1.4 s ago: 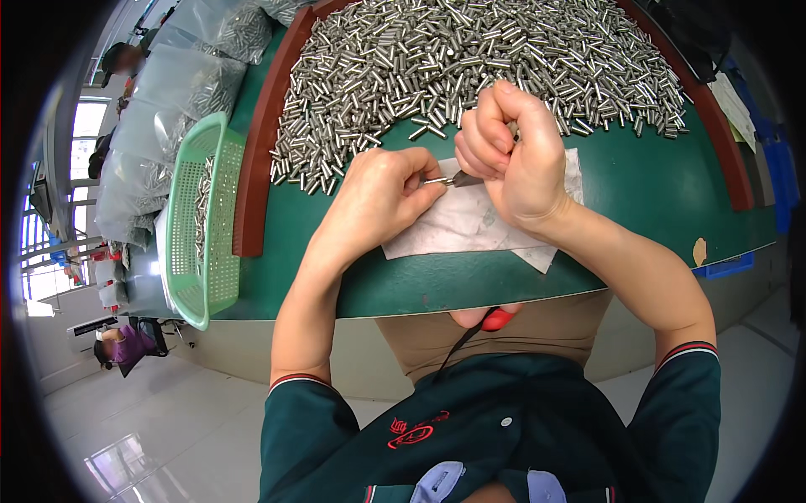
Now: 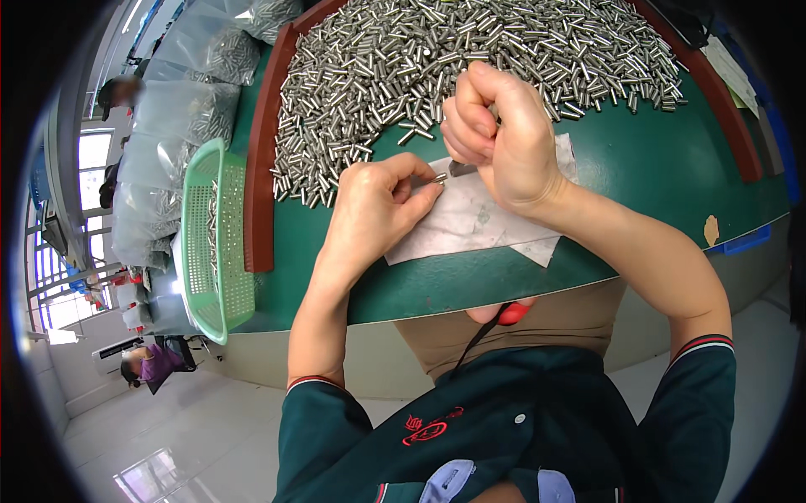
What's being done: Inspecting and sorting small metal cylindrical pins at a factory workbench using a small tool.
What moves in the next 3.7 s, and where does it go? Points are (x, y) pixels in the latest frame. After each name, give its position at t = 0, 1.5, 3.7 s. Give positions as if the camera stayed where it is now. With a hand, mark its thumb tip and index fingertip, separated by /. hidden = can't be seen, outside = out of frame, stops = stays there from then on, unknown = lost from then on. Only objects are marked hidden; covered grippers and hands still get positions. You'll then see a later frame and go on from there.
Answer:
handful of small metal pins: (438, 179) (438, 171) (386, 151)
left hand: (429, 190)/(421, 183) (428, 188)/(417, 191) (402, 144)/(402, 146)

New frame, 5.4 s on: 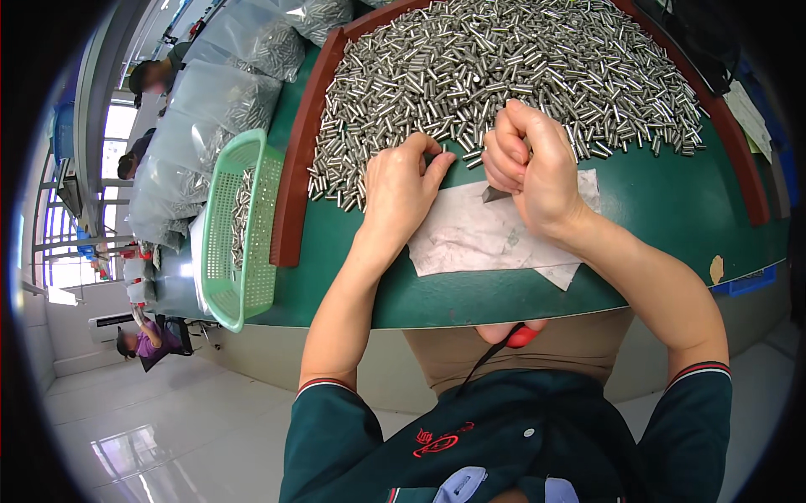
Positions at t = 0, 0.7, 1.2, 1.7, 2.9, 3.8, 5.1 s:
small metal scraper blade: (495, 194) (497, 194) (498, 195) (491, 193) (499, 172) (502, 182) (507, 182)
handful of small metal pins: (431, 157) (448, 167) (440, 192) (467, 198) (437, 160) (449, 160) (410, 170)
left hand: (445, 158)/(429, 157) (444, 164)/(453, 163) (464, 193)/(456, 192) (463, 204)/(452, 202) (431, 161)/(433, 173) (466, 154)/(464, 155) (401, 131)/(420, 152)

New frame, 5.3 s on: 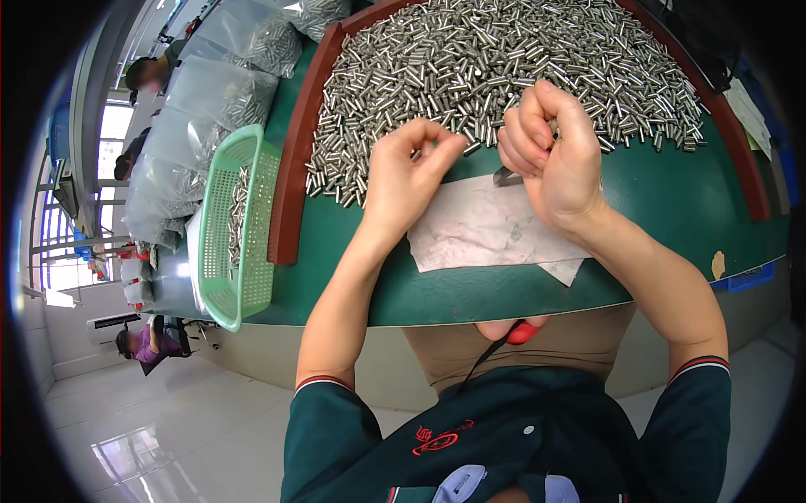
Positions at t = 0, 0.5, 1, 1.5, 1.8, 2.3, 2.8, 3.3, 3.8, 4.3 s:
small metal scraper blade: (508, 177) (504, 184) (498, 190) (494, 193) (497, 193) (495, 196) (492, 197) (484, 199) (488, 200) (492, 197)
handful of small metal pins: (417, 153) (472, 194) (474, 194) (476, 195) (477, 193) (415, 171) hidden hidden hidden hidden
left hand: (450, 145)/(445, 151) (466, 197)/(458, 195) (466, 197)/(456, 197) (466, 201)/(456, 199) (467, 201)/(456, 198) (420, 143)/(444, 136) (283, 124)/(299, 121) (302, 133)/(287, 143) (395, 180)/(386, 176) (436, 166)/(428, 162)
right hand: (535, 91)/(549, 141) (534, 95)/(543, 150) (527, 102)/(535, 158) (514, 115)/(522, 168) (506, 115)/(516, 167) (526, 110)/(540, 158) (526, 102)/(540, 160) (519, 104)/(531, 161) (519, 107)/(533, 164) (514, 110)/(528, 164)

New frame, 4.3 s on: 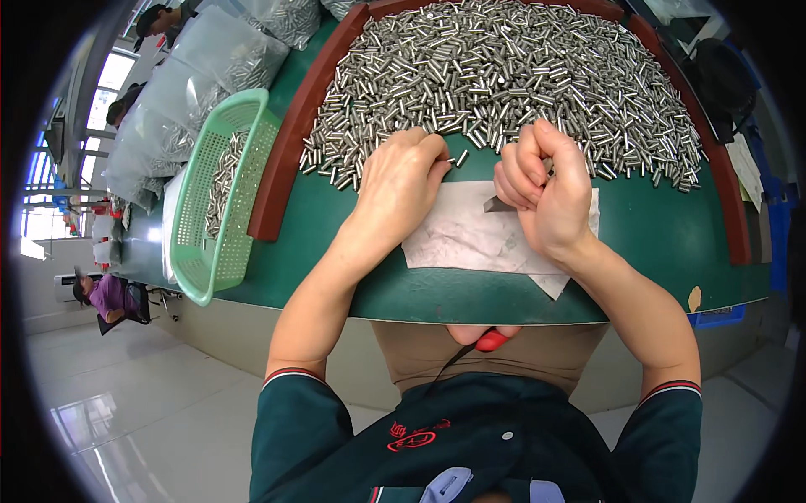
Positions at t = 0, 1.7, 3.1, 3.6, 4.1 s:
handful of small metal pins: (448, 161) (468, 204) (470, 197) (450, 158) (415, 153)
left hand: (439, 165)/(432, 159) (458, 206)/(453, 198) (462, 199)/(455, 192) (437, 143)/(461, 152) (406, 158)/(410, 147)

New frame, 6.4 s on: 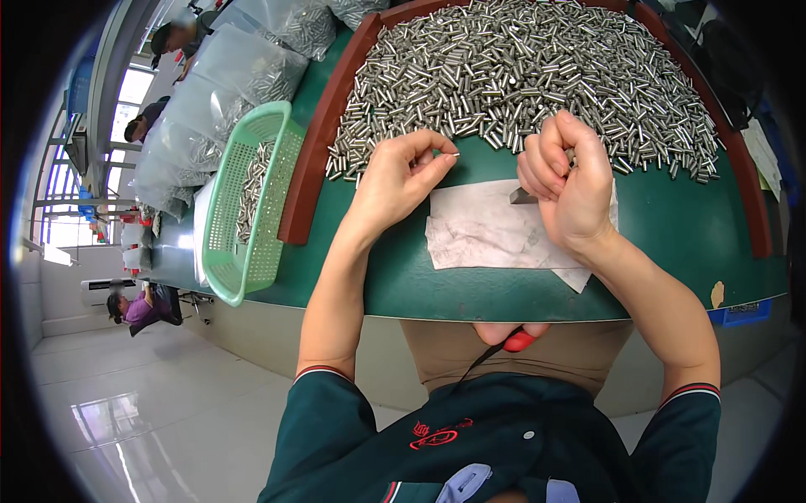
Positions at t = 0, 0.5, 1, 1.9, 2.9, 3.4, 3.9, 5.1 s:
handful of small metal pins: (426, 158) (440, 139) (422, 147) (429, 155) (395, 148) (417, 153) (421, 156) (467, 195)
left hand: (446, 161)/(443, 159) (436, 135)/(443, 143) (418, 124)/(440, 131) (448, 158)/(443, 156) (403, 151)/(401, 149) (431, 158)/(428, 152) (444, 160)/(442, 160) (482, 201)/(474, 197)

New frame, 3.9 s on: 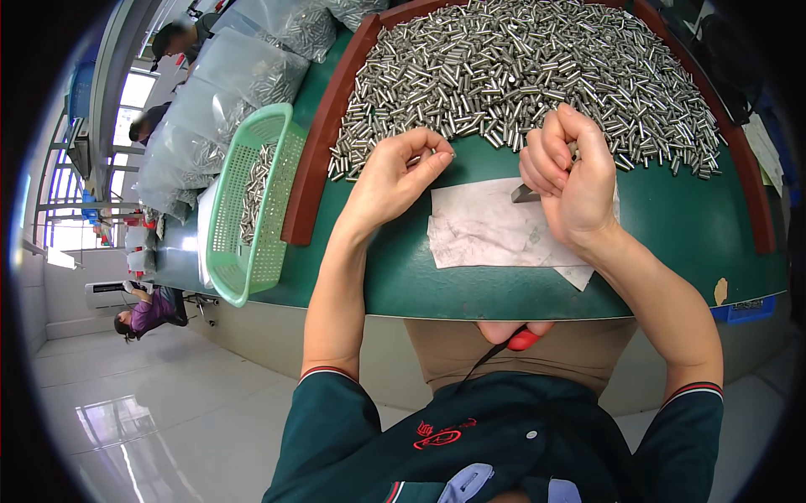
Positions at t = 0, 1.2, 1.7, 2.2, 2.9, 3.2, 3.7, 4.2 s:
handful of small metal pins: (422, 156) (468, 194) (469, 194) (470, 194) (445, 141) (390, 141) (421, 153) (450, 167)
left hand: (445, 160)/(443, 159) (483, 200)/(475, 196) (482, 202)/(474, 199) (482, 200)/(475, 200) (439, 145)/(448, 148) (369, 109)/(392, 114) (424, 162)/(408, 163) (469, 173)/(470, 166)

